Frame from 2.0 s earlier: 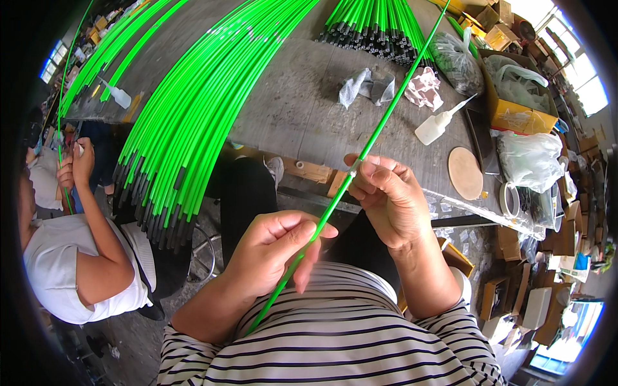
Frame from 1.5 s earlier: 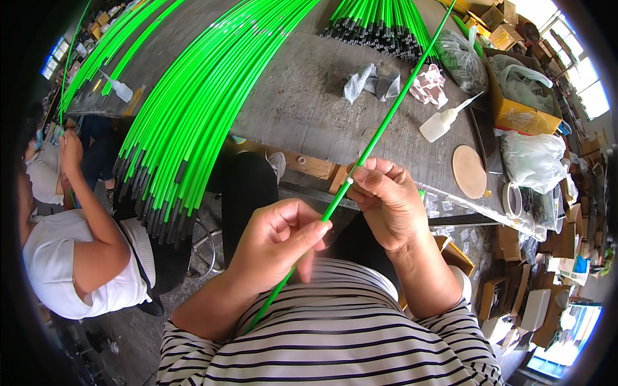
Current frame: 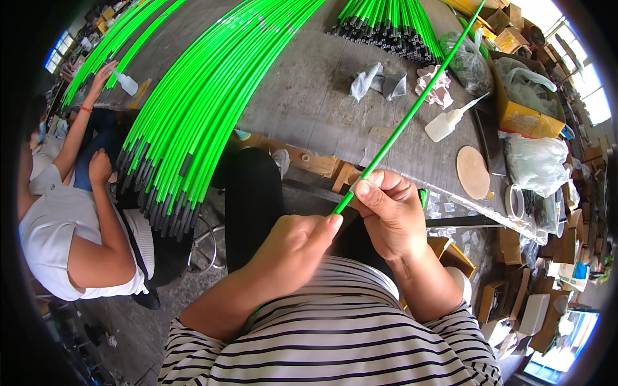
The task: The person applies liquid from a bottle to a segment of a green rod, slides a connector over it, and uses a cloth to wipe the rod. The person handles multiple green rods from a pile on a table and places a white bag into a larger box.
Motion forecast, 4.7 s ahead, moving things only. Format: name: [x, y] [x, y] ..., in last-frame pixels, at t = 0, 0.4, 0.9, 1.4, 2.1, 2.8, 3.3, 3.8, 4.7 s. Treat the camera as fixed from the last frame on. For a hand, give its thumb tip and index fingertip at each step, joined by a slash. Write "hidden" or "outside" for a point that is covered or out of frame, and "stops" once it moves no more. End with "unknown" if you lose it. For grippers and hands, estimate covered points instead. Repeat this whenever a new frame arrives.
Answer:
green rod with white label (first): [365, 176] [378, 191] [336, 152] [287, 123] [365, 148] [394, 172] [389, 161] [383, 158] [388, 164]
grey wiping cloth: [377, 83] [377, 83] [377, 83] [356, 77] [342, 167] [344, 189] [350, 179] [348, 175] [383, 148]
left hand: [338, 218]/[318, 252] [332, 226]/[295, 261] [307, 193]/[293, 232] [263, 159]/[254, 206] [332, 202]/[330, 220] [350, 234]/[340, 236] [345, 225]/[342, 227] [339, 212]/[338, 228] [335, 238]/[324, 238]
right hand: [365, 190]/[363, 188] [375, 204]/[362, 198] [334, 163]/[328, 163] [363, 91]/[366, 89] [378, 174]/[377, 181] [390, 201]/[403, 196] [389, 188]/[404, 187] [383, 180]/[398, 177] [393, 192]/[407, 197]

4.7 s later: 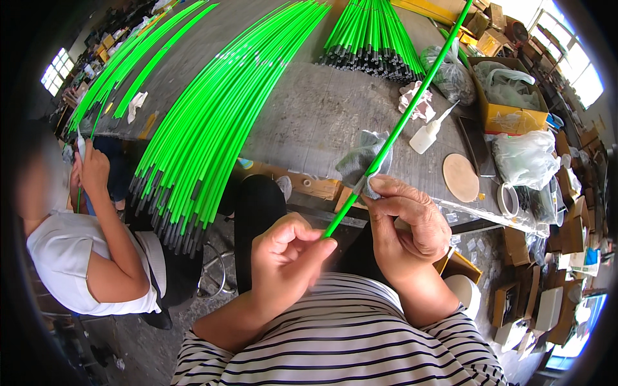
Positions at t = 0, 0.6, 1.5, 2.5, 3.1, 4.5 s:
green rod with white label (first): [367, 176] [366, 176] [345, 148] [383, 174] [351, 58] hidden
grey wiping cloth: [364, 163] [361, 165] [373, 114] stops
left hand: [329, 244]/[319, 244] [331, 245]/[332, 231] [308, 193]/[328, 212] [288, 272]/[281, 279] [341, 126]/[335, 136] [312, 253]/[307, 250]
right hand: [373, 199]/[383, 200] [373, 200]/[383, 200] [363, 152]/[362, 148] [444, 108]/[427, 119] [378, 153]/[384, 165] [384, 150]/[395, 165]

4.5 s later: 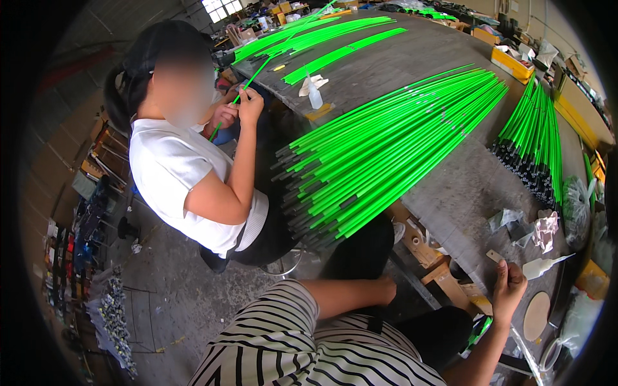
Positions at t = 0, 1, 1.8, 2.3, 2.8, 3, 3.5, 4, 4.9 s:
green rod with white label (second): hidden hidden hidden hidden hidden hidden hidden [436, 195] [471, 279]
small tan scraper card: [495, 257] [495, 257] [493, 258] hidden hidden hidden hidden hidden [462, 278]
left hand: [385, 303]/[382, 298] [390, 299]/[391, 292] [388, 300]/[387, 294] [392, 296]/[391, 294] [401, 248]/[401, 238] [375, 215]/[379, 196] [383, 204]/[370, 204] [405, 243]/[399, 260] [428, 311]/[446, 286]
right hand: [503, 261]/[502, 277] [502, 261]/[502, 277] [504, 261]/[499, 279] [552, 353]/[521, 346] unknown

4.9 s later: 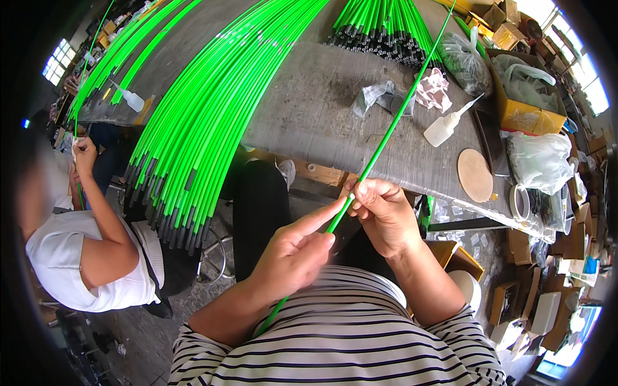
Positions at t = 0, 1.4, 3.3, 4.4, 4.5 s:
green rod with white label (second): [361, 179] [345, 156] [333, 147] [315, 138] [312, 137]
white squeeze bottle with long nozzle: [442, 128] [444, 126] [414, 201] [451, 162] [455, 156]
small tan scraper card: [351, 183] [381, 140] stops
left hand: [332, 240]/[338, 202] [325, 219]/[325, 181] [313, 213]/[317, 170] [299, 189]/[301, 168] [299, 188]/[297, 165]
right hand: [362, 188]/[348, 188] [432, 132]/[442, 129] [400, 219]/[425, 194] [446, 167]/[455, 156] [450, 158]/[459, 146]

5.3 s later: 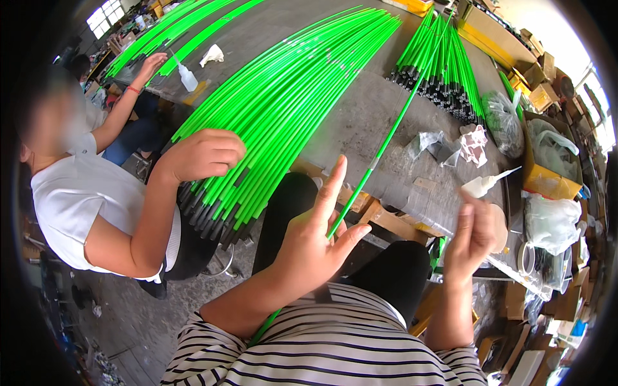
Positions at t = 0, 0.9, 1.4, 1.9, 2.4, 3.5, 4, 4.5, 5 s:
green rod with white label (second): [373, 166] [354, 162] [355, 161] [388, 181] [419, 207] [407, 209] [407, 212] [417, 225] [411, 214]
small tan scraper card: [461, 191] [368, 193] [353, 221] [413, 191] [405, 206] [389, 213] [390, 216] [396, 223] [398, 223]
left hand: [366, 229]/[338, 161] [353, 223]/[316, 157] [341, 227]/[312, 157] [355, 236]/[344, 238] [368, 251]/[378, 268] [371, 248]/[359, 256] [370, 245]/[376, 262] [378, 253]/[392, 275] [380, 250]/[379, 249]
right hand: [461, 204]/[462, 193] [372, 203]/[361, 188] [356, 234]/[354, 226] [417, 193]/[414, 193] [425, 219]/[418, 204] [392, 224]/[402, 220] [413, 228]/[409, 214] [410, 236]/[410, 225] [406, 227]/[409, 223]

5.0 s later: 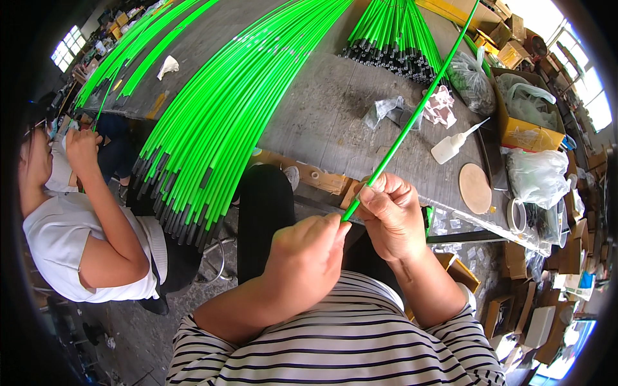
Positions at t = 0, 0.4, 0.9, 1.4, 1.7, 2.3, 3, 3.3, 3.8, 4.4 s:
green rod with white label (second): [370, 183] [379, 193] [358, 179] [317, 152] [334, 154] [371, 170] [384, 184] [379, 179] [378, 175] [389, 180]
grey wiping cloth: [391, 114] [391, 114] [391, 114] [389, 110] [348, 149] [352, 178] [358, 184] [353, 183] [368, 179] [381, 167]
left hand: [344, 227]/[343, 225] [340, 229]/[345, 256] [333, 216]/[332, 218] [295, 185]/[306, 203] [309, 187]/[319, 202] [352, 212]/[338, 212] [354, 218]/[360, 231] [359, 221]/[355, 223] [349, 226]/[339, 226] [350, 238]/[339, 242]
right hand: [367, 199]/[369, 194] [379, 212]/[374, 197] [355, 195]/[353, 192] [377, 116]/[386, 114] [368, 140]/[369, 141] [378, 204]/[380, 191] [389, 202]/[396, 196] [387, 196]/[394, 187] [405, 183]/[410, 170] [387, 199]/[399, 192]

